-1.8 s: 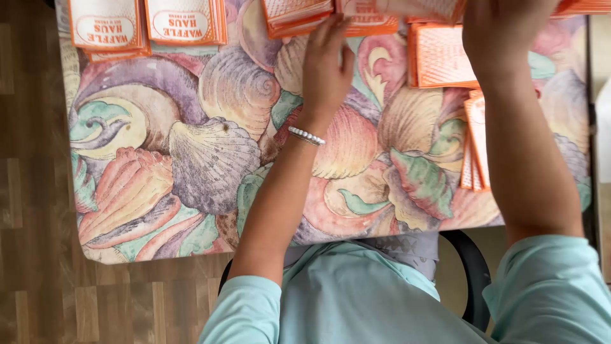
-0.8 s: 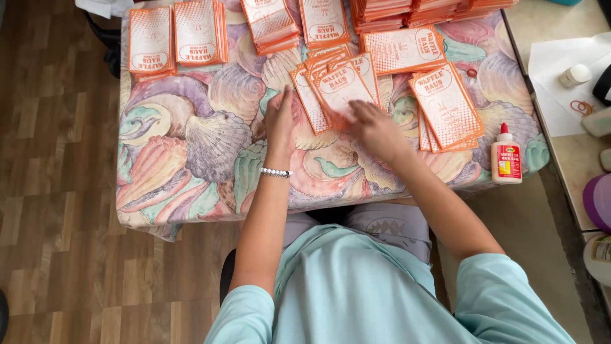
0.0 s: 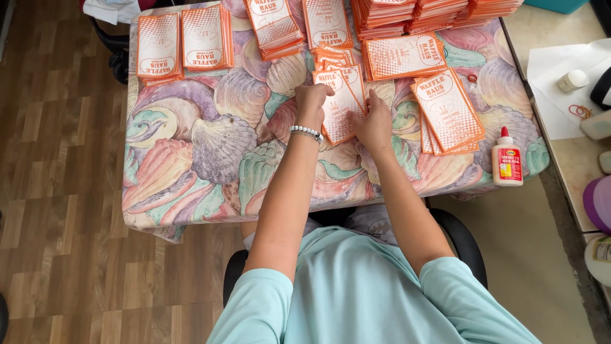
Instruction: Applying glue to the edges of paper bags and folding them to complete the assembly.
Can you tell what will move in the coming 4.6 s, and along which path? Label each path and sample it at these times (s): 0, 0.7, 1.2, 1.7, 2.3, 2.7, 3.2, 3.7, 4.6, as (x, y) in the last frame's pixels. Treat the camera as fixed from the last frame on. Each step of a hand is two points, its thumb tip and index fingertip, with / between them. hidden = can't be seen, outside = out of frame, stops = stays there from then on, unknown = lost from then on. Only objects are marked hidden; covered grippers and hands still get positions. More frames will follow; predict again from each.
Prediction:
stack of orange and white paper bags: (340, 101) (334, 99) (288, 116) (268, 138) stops
thick stack of orange and white paper bags: (449, 111) (449, 111) (449, 111) (439, 113) (445, 126) (432, 86) (423, 84) (412, 86) (456, 115)
thin pile of orange and white paper bags: (404, 56) (404, 56) (404, 56) (404, 56) (404, 56) (404, 56) (404, 56) (404, 56) (398, 75)
left hand: (333, 95)/(316, 89) (327, 115)/(319, 82) (275, 114)/(278, 103) (410, 114)/(387, 95) (445, 128)/(442, 113) (376, 46)/(392, 36) (386, 60)/(394, 49) (405, 90)/(401, 75) (398, 86)/(393, 53)
right hand: (350, 115)/(372, 91) (344, 119)/(347, 89) (408, 91)/(432, 64) (448, 110)/(469, 112) (454, 122)/(464, 120) (437, 94)/(443, 87) (424, 91)/(436, 88) (416, 86)/(432, 81) (462, 113)/(471, 102)

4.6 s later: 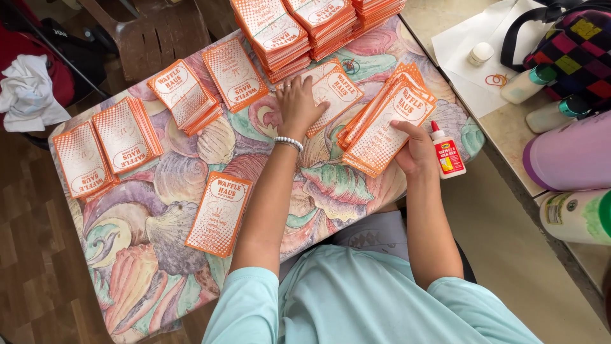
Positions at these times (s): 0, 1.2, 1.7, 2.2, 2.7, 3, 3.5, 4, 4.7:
thick stack of orange and white paper bags: (387, 122) (385, 130) (386, 129) (390, 130) (331, 113) (334, 118) (339, 120) (334, 120) (341, 136)
left hand: (327, 105)/(310, 77) (325, 94)/(318, 68) (328, 78)/(323, 76) (322, 68)/(316, 63) (280, 119)/(306, 96) (288, 129)/(310, 105) (293, 131)/(313, 105) (301, 130)/(307, 103) (303, 139)/(316, 117)
right hand: (390, 122)/(396, 105) (389, 132)/(391, 116) (391, 132)/(392, 114) (394, 133)/(395, 113) (337, 129)/(351, 89) (349, 136)/(349, 108) (351, 140)/(350, 117) (347, 156)/(339, 130) (353, 150)/(344, 133)

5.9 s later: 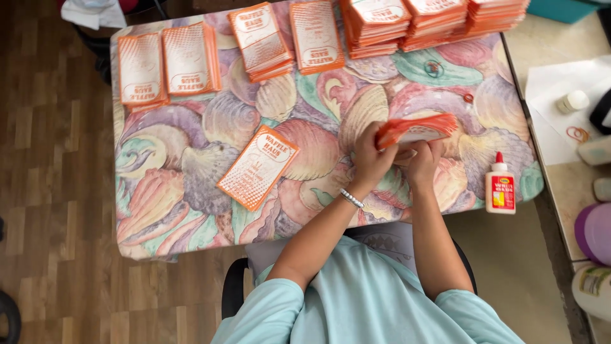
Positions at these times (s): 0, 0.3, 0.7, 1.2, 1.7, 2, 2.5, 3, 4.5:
thick stack of orange and white paper bags: (416, 131) (367, 121) (278, 109) (177, 65) (168, 43) (174, 48) (209, 32) (204, 41) (170, 58)
left hand: (393, 140)/(391, 132) (358, 135)/(353, 133) (278, 124)/(274, 120) (145, 82)/(144, 81) (131, 63)/(129, 60) (136, 55)/(137, 58) (132, 47)/(137, 52) (129, 41)/(134, 47) (130, 75)/(113, 64)
right hand: (413, 143)/(413, 136) (391, 143)/(390, 116) (313, 135)/(312, 114) (216, 66)/(223, 55) (193, 43)/(195, 34) (200, 46)/(209, 26) (229, 31)/(236, 28) (231, 37)/(242, 32) unknown

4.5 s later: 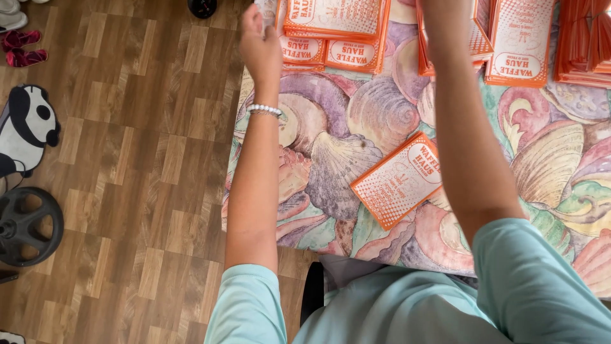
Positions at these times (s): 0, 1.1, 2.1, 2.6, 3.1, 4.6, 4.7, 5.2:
stack of orange and white paper bags: (400, 180) (403, 182) (497, 218) (494, 216) (529, 229) (482, 120) stops
left hand: (272, 27)/(256, 8) (399, 164)/(384, 139) (479, 222)/(479, 201) (468, 224)/(473, 207) (515, 263)/(496, 243) (445, 106)/(443, 97) (448, 103)/(430, 78) (438, 106)/(428, 71)

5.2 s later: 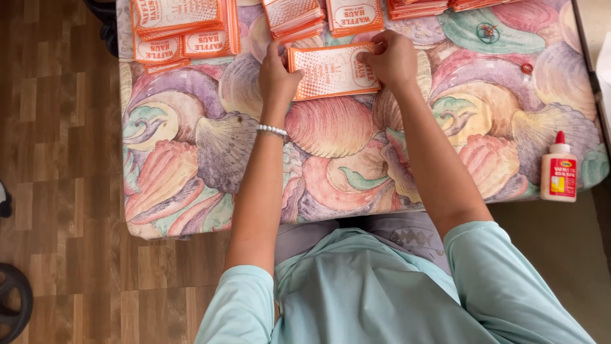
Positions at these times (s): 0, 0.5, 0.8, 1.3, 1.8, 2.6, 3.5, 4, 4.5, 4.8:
stack of orange and white paper bags: (334, 70) (328, 68) (348, 83) (377, 167) (368, 171) (308, 161) (274, 169) (217, 182) (156, 216) (156, 209)
single Waffle Haus paper bag: hidden hidden hidden hidden (420, 153) (458, 140) stops
single Waffle Haus paper bag: hidden hidden hidden hidden hidden (385, 134) (370, 147) stops
single Waffle Haus paper bag: hidden hidden hidden hidden hidden hidden hidden (246, 176) (232, 166) (236, 164)
left hand: (302, 71)/(281, 41) (297, 61)/(292, 40) (313, 95)/(306, 79) (384, 180)/(376, 170) (378, 182)/(369, 168) (310, 172)/(305, 165) (283, 182)/(269, 169) (231, 193)/(213, 179) (176, 225)/(163, 215) (169, 217)/(160, 208)
right hand: (358, 53)/(373, 44) (364, 49)/(372, 48) (360, 96)/(372, 69) (385, 177)/(427, 112) (423, 165)/(433, 159) (399, 144)/(420, 112) (337, 156)/(375, 118) (268, 181)/(292, 130) (223, 178)/(238, 133) (204, 185)/(191, 153)

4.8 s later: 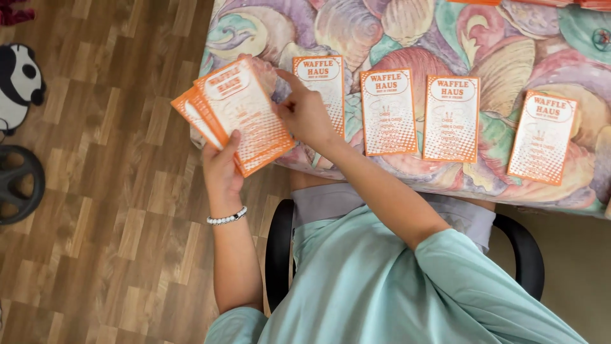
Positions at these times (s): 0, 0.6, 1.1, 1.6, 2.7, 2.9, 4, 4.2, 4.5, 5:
stack of orange and white paper bags: (232, 117) (207, 133) (186, 132) (388, 7) (480, 20) (488, 21) (452, 32) stops
single Waffle Haus paper bag: (542, 138) (542, 138) (542, 138) (542, 138) (542, 138) (542, 138) (542, 143) (557, 142) (530, 142) (530, 140)
single Waffle Haus paper bag: (248, 111) (248, 99) (257, 102) stops
left hand: (240, 129)/(231, 119) (216, 138)/(205, 132) (190, 138)/(180, 130) (378, 31)/(377, 7) (463, 68)/outside (470, 63)/outside (525, 120)/(550, 72) (536, 134)/(519, 108) (479, 147)/(471, 107) (475, 151)/(494, 135)
right hand: (276, 111)/(277, 74) (264, 104)/(267, 73) (383, 108)/(406, 79) (492, 94)/(554, 58) (436, 51)/(443, 51) (437, 54)/(450, 54) (567, 170)/(578, 169) (558, 167)/(563, 169) (529, 174)/(545, 163) (558, 169)/(575, 165)

